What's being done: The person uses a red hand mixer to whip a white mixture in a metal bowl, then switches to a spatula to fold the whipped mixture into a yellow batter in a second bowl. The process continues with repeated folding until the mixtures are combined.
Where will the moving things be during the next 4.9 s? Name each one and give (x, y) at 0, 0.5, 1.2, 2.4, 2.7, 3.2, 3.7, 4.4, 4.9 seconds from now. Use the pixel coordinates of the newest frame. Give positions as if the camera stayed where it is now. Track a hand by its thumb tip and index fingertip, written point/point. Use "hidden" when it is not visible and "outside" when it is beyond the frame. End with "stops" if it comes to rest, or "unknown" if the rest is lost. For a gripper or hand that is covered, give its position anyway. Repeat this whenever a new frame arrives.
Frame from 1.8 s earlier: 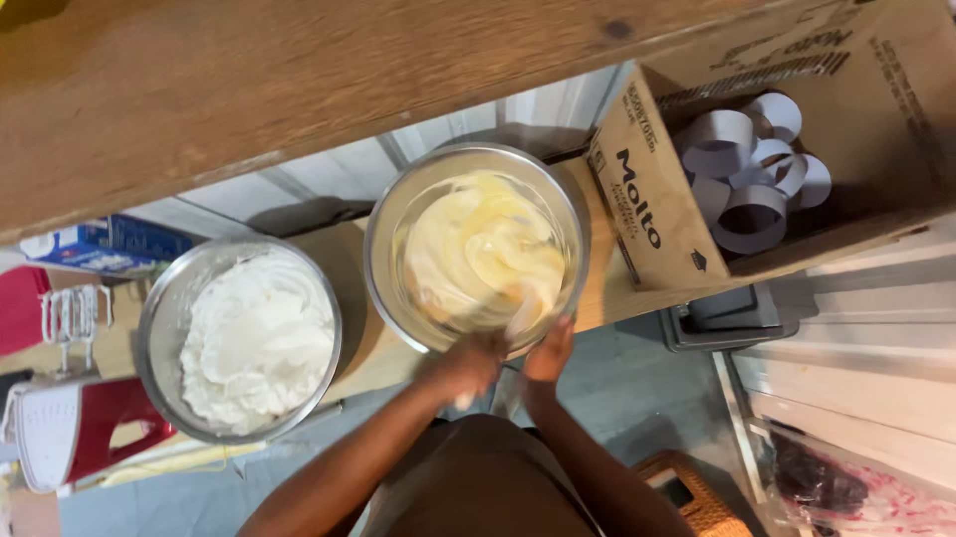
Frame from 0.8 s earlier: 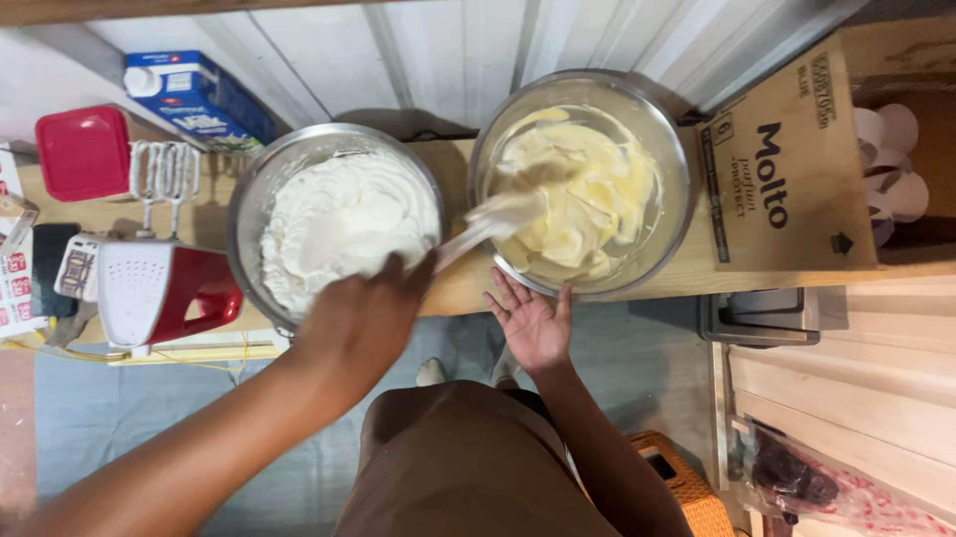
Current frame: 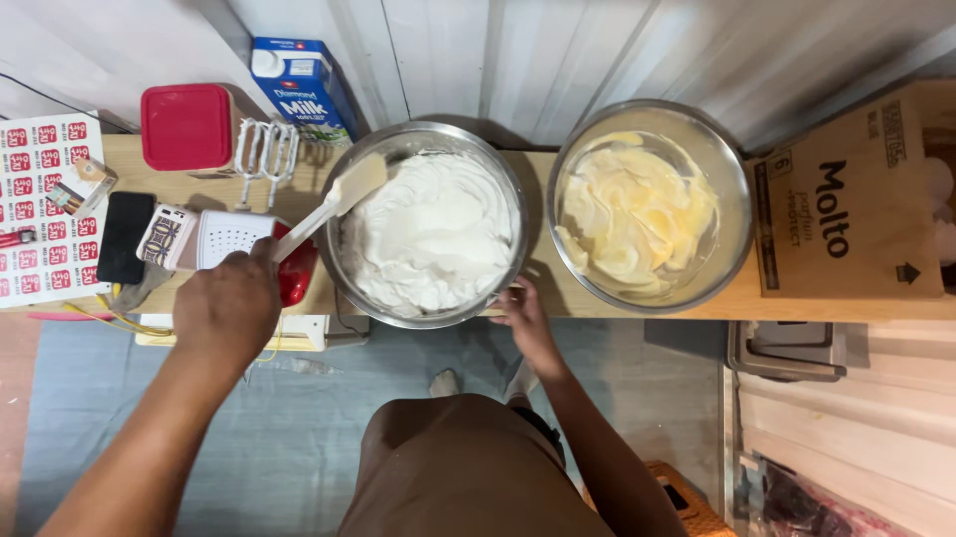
white spatula: (314, 221) (382, 258) (405, 270) (589, 214) (411, 227) (411, 334) (393, 312) (556, 217) (347, 295)
metal bowl of white whipped mixture: (424, 224) (423, 244) (422, 253) (425, 242) (431, 240) (429, 244) (428, 239) (418, 238) (432, 243)
left hand: (269, 266)/(261, 258) (370, 278)/(366, 273) (386, 296)/(389, 278) (535, 247)/(546, 226) (367, 267)/(365, 249) (378, 361)/(378, 346) (360, 340)/(370, 331) (494, 262)/(498, 246) (307, 351)/(308, 334)
right hand: (507, 286)/(510, 269) (501, 297)/(516, 273) (509, 310)/(521, 288) (565, 289)/(555, 274) (507, 289)/(509, 283) (535, 253)/(535, 249) (546, 210)/(541, 206) (537, 275)/(525, 269) (521, 248)/(522, 238)

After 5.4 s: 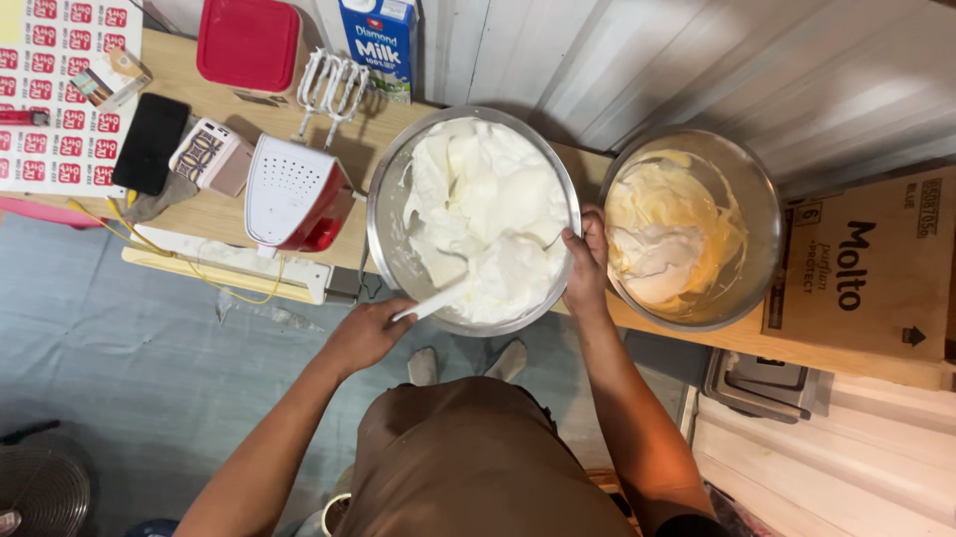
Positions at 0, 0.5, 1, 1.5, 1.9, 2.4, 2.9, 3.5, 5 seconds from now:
white spatula: (442, 300) (489, 228) (597, 218) (393, 129) (406, 240) (429, 292) (399, 227) (635, 227) (365, 233)
metal bowl of white whipped mixture: (474, 221) (466, 211) (470, 209) (494, 202) (506, 194) (490, 195) (460, 186) (445, 185) (467, 206)
left hand: (413, 318)/(416, 308) (436, 262)/(439, 245) (539, 249)/(538, 230) (326, 155)/(339, 128) (354, 265)/(370, 236) (399, 305)/(405, 291) (369, 247)/(380, 248) (565, 258)/(587, 231) (322, 267)/(322, 255)
right hand: (566, 230)/(569, 232) (562, 234)/(558, 216) (562, 245)/(544, 238) (562, 194)/(564, 191) (588, 191)/(592, 197) (587, 175)/(588, 191) (577, 191)/(551, 184) (583, 275)/(570, 267) (545, 155)/(555, 184)

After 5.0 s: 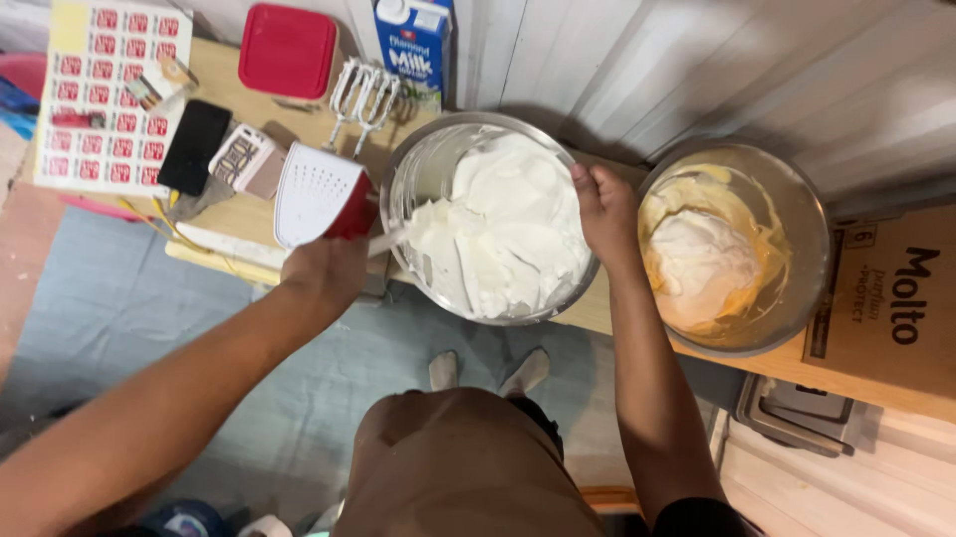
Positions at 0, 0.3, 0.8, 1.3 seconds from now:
white spatula: (391, 239) (443, 312) (469, 275) (544, 212)
left hand: (348, 271)/(349, 259) (407, 337)/(408, 335) (431, 307)/(439, 289) (483, 250)/(493, 221)
right hand: (575, 167)/(584, 196) (587, 166)/(582, 191) (622, 187)/(604, 189) (614, 254)/(579, 256)

